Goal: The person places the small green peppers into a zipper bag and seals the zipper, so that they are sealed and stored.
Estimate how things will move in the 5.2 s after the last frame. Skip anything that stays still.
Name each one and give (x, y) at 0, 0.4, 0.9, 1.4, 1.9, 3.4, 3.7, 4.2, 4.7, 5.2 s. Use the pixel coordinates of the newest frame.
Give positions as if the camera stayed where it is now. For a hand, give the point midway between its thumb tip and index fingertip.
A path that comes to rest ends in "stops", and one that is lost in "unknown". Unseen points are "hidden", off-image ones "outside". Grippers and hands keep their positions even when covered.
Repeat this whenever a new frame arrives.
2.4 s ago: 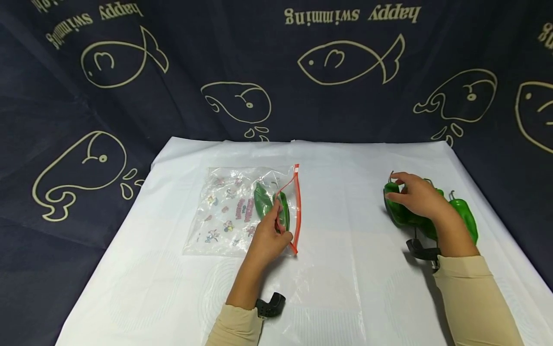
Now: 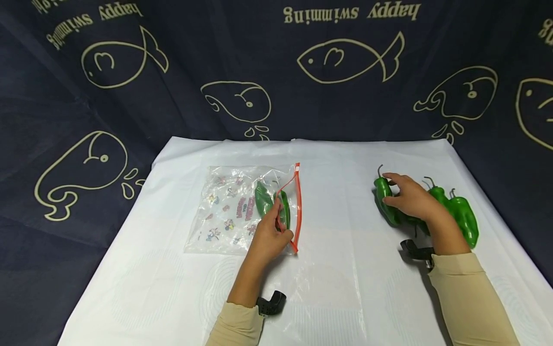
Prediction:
small green pepper: (385, 201) (380, 200) (371, 201) (359, 200) (351, 198) (309, 213) (300, 214) (295, 211) stops
right hand: (386, 187) (381, 188) (372, 187) (363, 188) (355, 186) (309, 201) (301, 203) (297, 198) (295, 200) (294, 202)

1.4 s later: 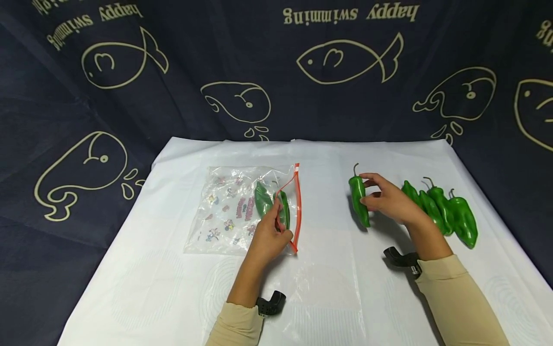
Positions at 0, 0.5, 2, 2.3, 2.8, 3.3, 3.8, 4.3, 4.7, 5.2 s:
small green pepper: (359, 200) (350, 198) (308, 213) (300, 215) (295, 211) (293, 210) (290, 212) (285, 205) stops
right hand: (363, 188) (355, 186) (309, 202) (301, 203) (296, 198) (295, 200) (294, 202) (290, 203) (290, 204) (298, 201)

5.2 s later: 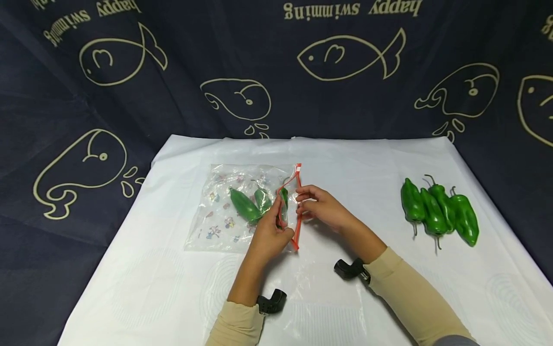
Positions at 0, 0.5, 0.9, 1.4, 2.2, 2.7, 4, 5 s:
right hand: (299, 199) (312, 201) (333, 197) (361, 189) (398, 185) (410, 189) (411, 190) (405, 188)

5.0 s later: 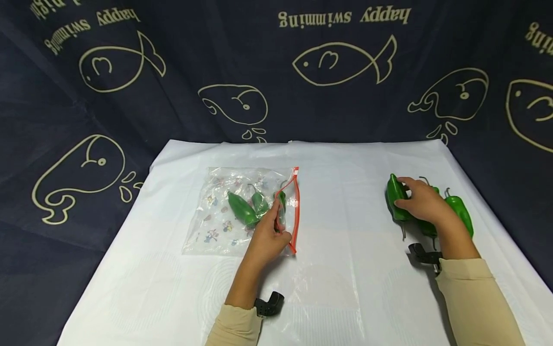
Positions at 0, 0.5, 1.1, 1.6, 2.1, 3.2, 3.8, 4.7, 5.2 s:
small green pepper: (397, 199) (392, 197) (360, 195) (348, 195) (340, 195) (318, 198) (306, 198) (293, 204) (291, 207)
right hand: (400, 190) (395, 188) (364, 186) (352, 187) (343, 187) (321, 189) (310, 189) (295, 196) (294, 199)

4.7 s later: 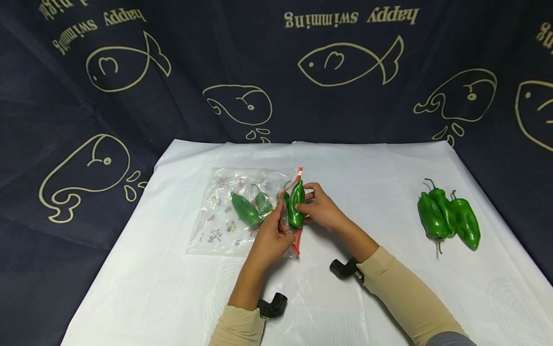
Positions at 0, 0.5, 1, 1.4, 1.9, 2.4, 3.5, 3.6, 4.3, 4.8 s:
small green pepper: (297, 205) (295, 208) (294, 212) (292, 211) (291, 210) (287, 212) stops
right hand: (300, 197) (298, 200) (297, 202) (297, 203) (295, 204) (294, 206) (300, 205) (302, 203) (336, 193) (369, 193)

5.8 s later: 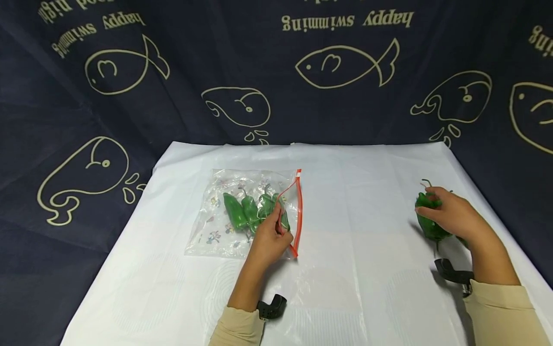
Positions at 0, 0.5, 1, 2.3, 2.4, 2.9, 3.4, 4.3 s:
small green pepper: (428, 218) (431, 219) (428, 218) (421, 212) (420, 212) (407, 210) (392, 207) (362, 201)
right hand: (424, 198) (429, 204) (426, 208) (420, 199) (419, 198) (409, 197) (398, 196) (367, 192)

